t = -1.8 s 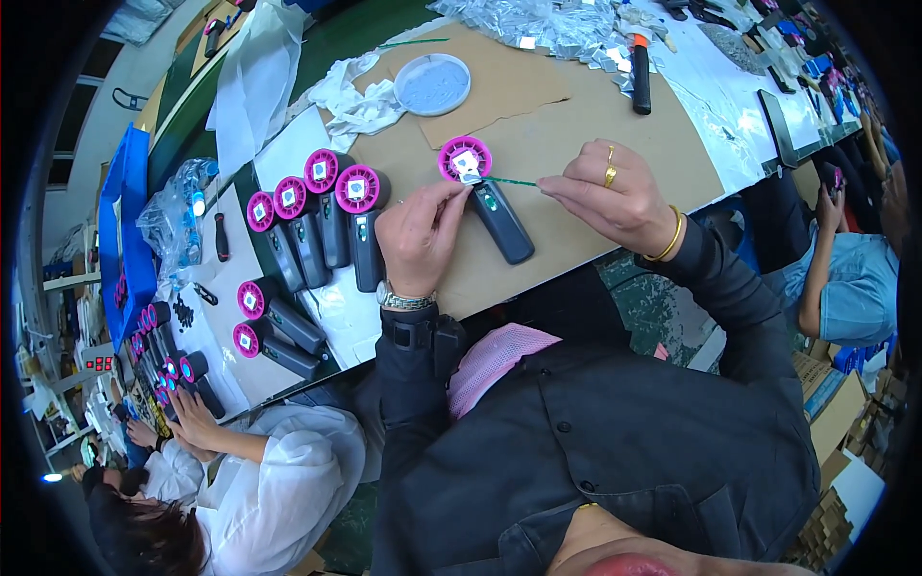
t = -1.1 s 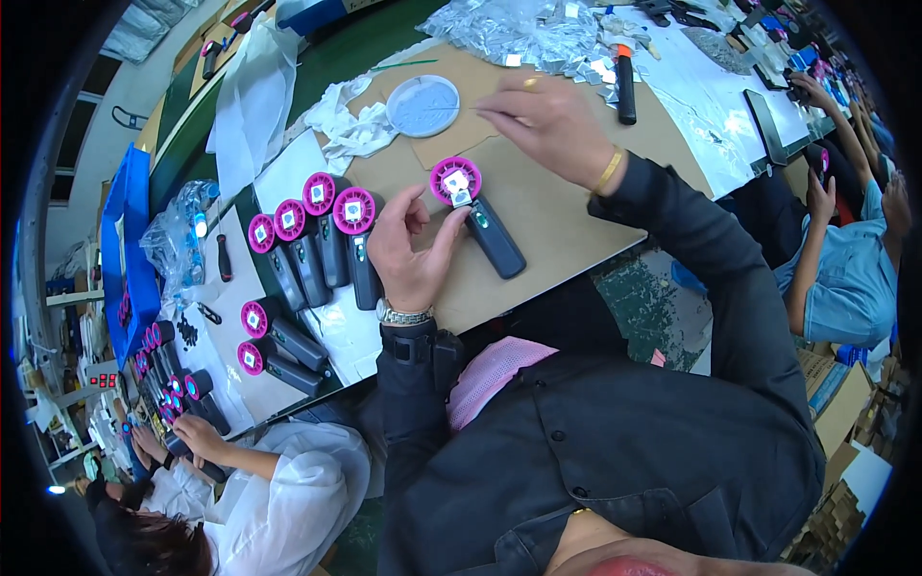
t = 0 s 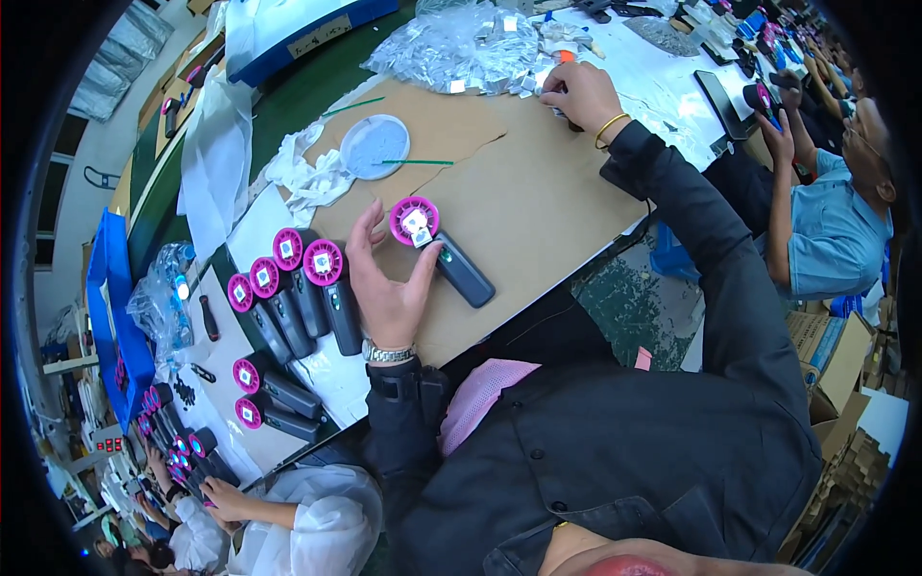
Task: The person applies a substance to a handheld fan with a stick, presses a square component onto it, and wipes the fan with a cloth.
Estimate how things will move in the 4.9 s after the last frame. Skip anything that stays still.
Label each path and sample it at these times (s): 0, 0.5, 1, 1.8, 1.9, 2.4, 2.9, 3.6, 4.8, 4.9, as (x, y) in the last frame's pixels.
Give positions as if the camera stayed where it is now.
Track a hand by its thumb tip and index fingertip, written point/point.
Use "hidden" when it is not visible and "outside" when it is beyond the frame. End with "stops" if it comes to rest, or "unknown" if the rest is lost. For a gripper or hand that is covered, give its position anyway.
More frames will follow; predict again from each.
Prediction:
thin green stick: (415, 161) (415, 161) (415, 161) (415, 161) (415, 161) (415, 161) (415, 161) (415, 161) (399, 151) (397, 153)
small white square component: (546, 96) (546, 78) (418, 198) (414, 221) (417, 220) (415, 223) (417, 222) (416, 221) (424, 220) (424, 220)
left hand: (438, 245)/(373, 206) (445, 242)/(381, 203) (443, 239)/(381, 201) (440, 241)/(382, 202) (441, 242)/(382, 203) (437, 245)/(386, 199) (432, 244)/(382, 201) (434, 242)/(392, 209) stops
right hand: (544, 99)/(553, 92) (549, 83)/(548, 72) (424, 189)/(421, 181) (418, 217)/(418, 203) (418, 212)/(419, 198) (436, 252)/(433, 220) (433, 226)/(426, 210) (433, 232)/(422, 215) (431, 159)/(441, 152) (430, 154)/(438, 146)

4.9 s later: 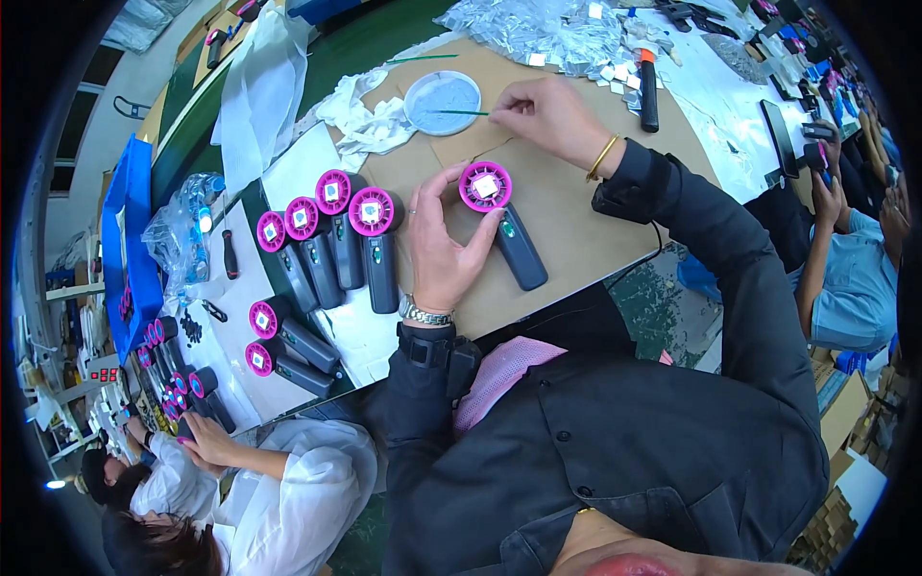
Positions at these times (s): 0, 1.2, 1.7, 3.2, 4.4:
thin green stick: (464, 112) (458, 102) (476, 76) (479, 98) (480, 95)
right hand: (497, 120)/(506, 115) (486, 94)/(490, 101) (510, 71)/(507, 77) (504, 90)/(511, 95) (506, 84)/(511, 89)

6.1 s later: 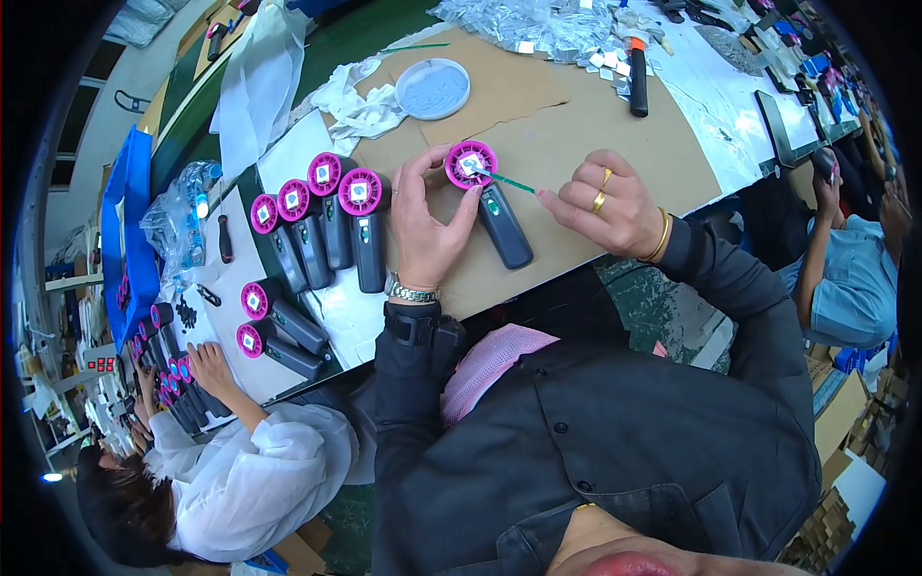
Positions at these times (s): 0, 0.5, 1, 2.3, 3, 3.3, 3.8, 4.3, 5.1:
black handheld fan with pink head: hidden (488, 203) (490, 202) (406, 235) (376, 203) (349, 192) (327, 184) (331, 184) (336, 186)
thin green stick: (510, 181) (509, 124) (468, 89) (480, 97) stops
small white square component: hidden (469, 164) (471, 164) (402, 201) (373, 172) (346, 161) (324, 157) (326, 155) (329, 151)
white cloth: (339, 96) (339, 96) (339, 96) (339, 96) (339, 96) (339, 96) (339, 96) (351, 85) (455, 116)
black handheld fan with pink head: (364, 228) (364, 228) (364, 228) (364, 228) (338, 205) (316, 196) (294, 180) (304, 197) (304, 197)
black handheld fan with pink head: (331, 209) (331, 209) (331, 209) (331, 209) (310, 197) (289, 192) (270, 184) (279, 193) (279, 193)
black handheld fan with pink head: (305, 232) (305, 232) (305, 232) (305, 232) (285, 231) (273, 224) (260, 222) stops
black handheld fan with pink head: (279, 242) (279, 242) (279, 242) (279, 242) (267, 251) (263, 255) stops
right hand: (567, 206)/(550, 194) (556, 141)/(555, 133) (496, 105)/(489, 93) (574, 174)/(572, 166) (572, 180)/(568, 168) (572, 180)/(568, 168) (570, 179)/(567, 172) (574, 178)/(570, 183) (540, 151)/(516, 149)

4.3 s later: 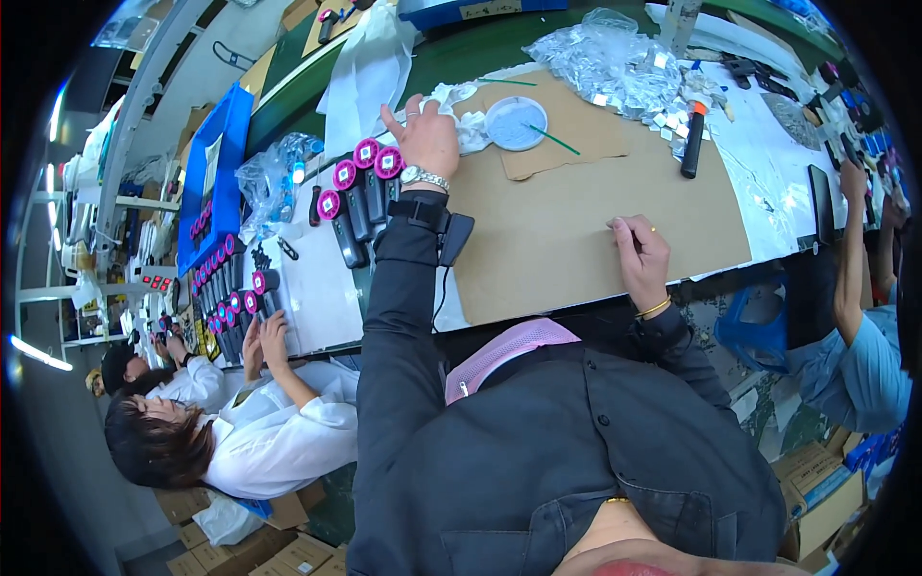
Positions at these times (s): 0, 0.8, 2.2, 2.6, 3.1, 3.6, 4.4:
white cloth: (448, 104) (526, 156) (533, 224) (556, 220) (546, 232) (526, 233) (540, 228)
left hand: (445, 126)/(444, 127) (506, 181)/(501, 163) (491, 228)/(506, 194) (520, 227)/(533, 192) (535, 252)/(529, 225) (524, 234)/(514, 222) (526, 255)/(518, 210)
right hand: (619, 222)/(616, 225) (590, 194)/(572, 189) (542, 219)/(520, 204) (558, 223)/(540, 201) (544, 249)/(529, 236) (540, 233)/(521, 223) (553, 222)/(542, 203)

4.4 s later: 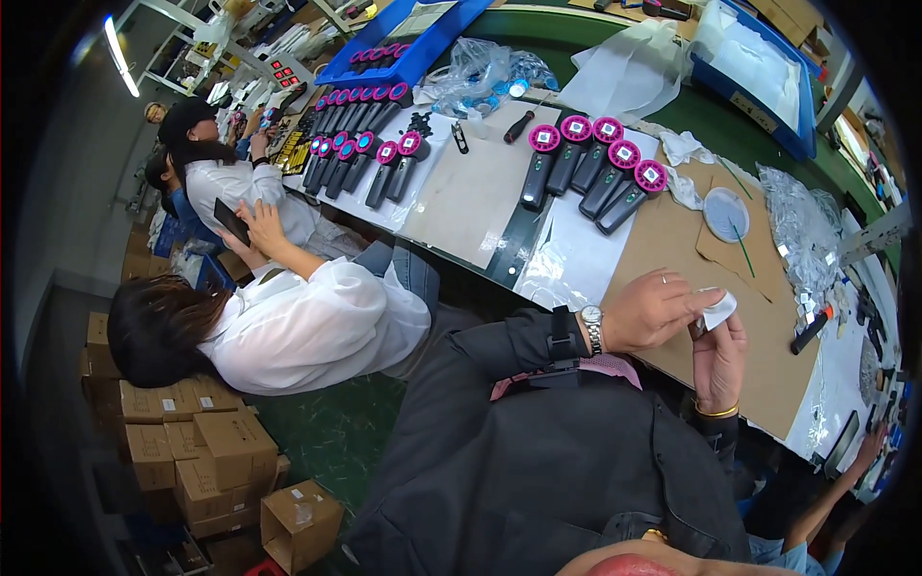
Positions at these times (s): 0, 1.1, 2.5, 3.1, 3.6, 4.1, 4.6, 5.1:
white cloth: (716, 310) (716, 319) (722, 305) (723, 318) (714, 320) (739, 307) (721, 275) (692, 180)
left hand: (690, 318)/(721, 288) (705, 324)/(732, 303) (698, 306)/(712, 292) (709, 316)/(727, 299) (699, 304)/(705, 296) (712, 301)/(728, 294) (693, 270)/(699, 263) (677, 195)/(675, 190)
right hand: (715, 310)/(716, 290) (717, 320)/(715, 297) (717, 314)/(713, 298) (709, 317)/(711, 296) (698, 318)/(694, 300) (723, 315)/(722, 299) (709, 317)/(708, 308) (725, 349)/(727, 346)

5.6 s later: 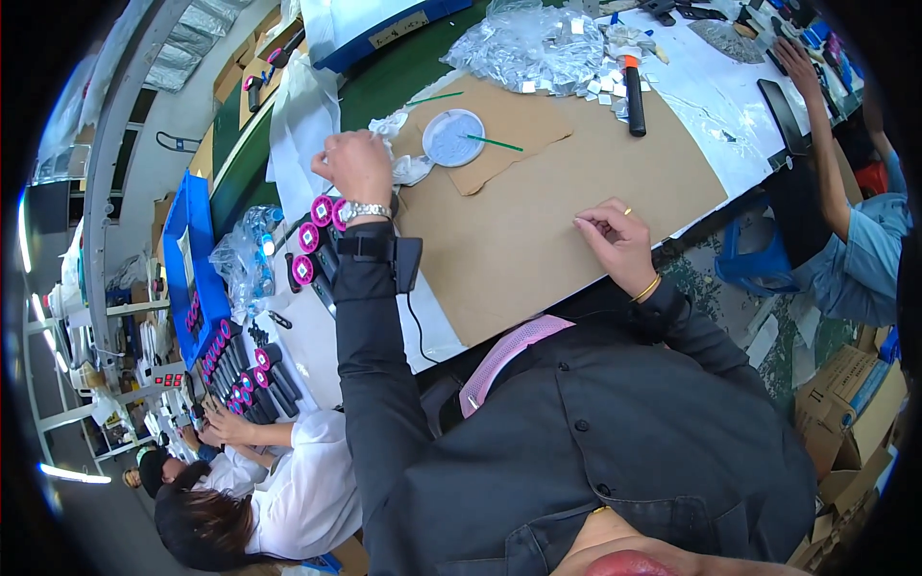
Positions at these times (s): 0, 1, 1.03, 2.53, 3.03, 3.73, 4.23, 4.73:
black tool with orange tip: (634, 96) (634, 96) (634, 96) (634, 96) (634, 96) (639, 93) (673, 56) (666, 59)
left hand: (378, 144)/(373, 145) (361, 139)/(356, 142) (358, 136)/(353, 140) (488, 206)/(481, 235) (429, 208)/(451, 229) (410, 213)/(444, 232) stops
right hand: (582, 224)/(582, 220) (581, 226)/(581, 221) (581, 226)/(581, 221) (587, 219)/(586, 220) (585, 217)/(588, 220) (626, 89)/(652, 89) (666, 55)/(667, 68) (660, 61)/(670, 61)

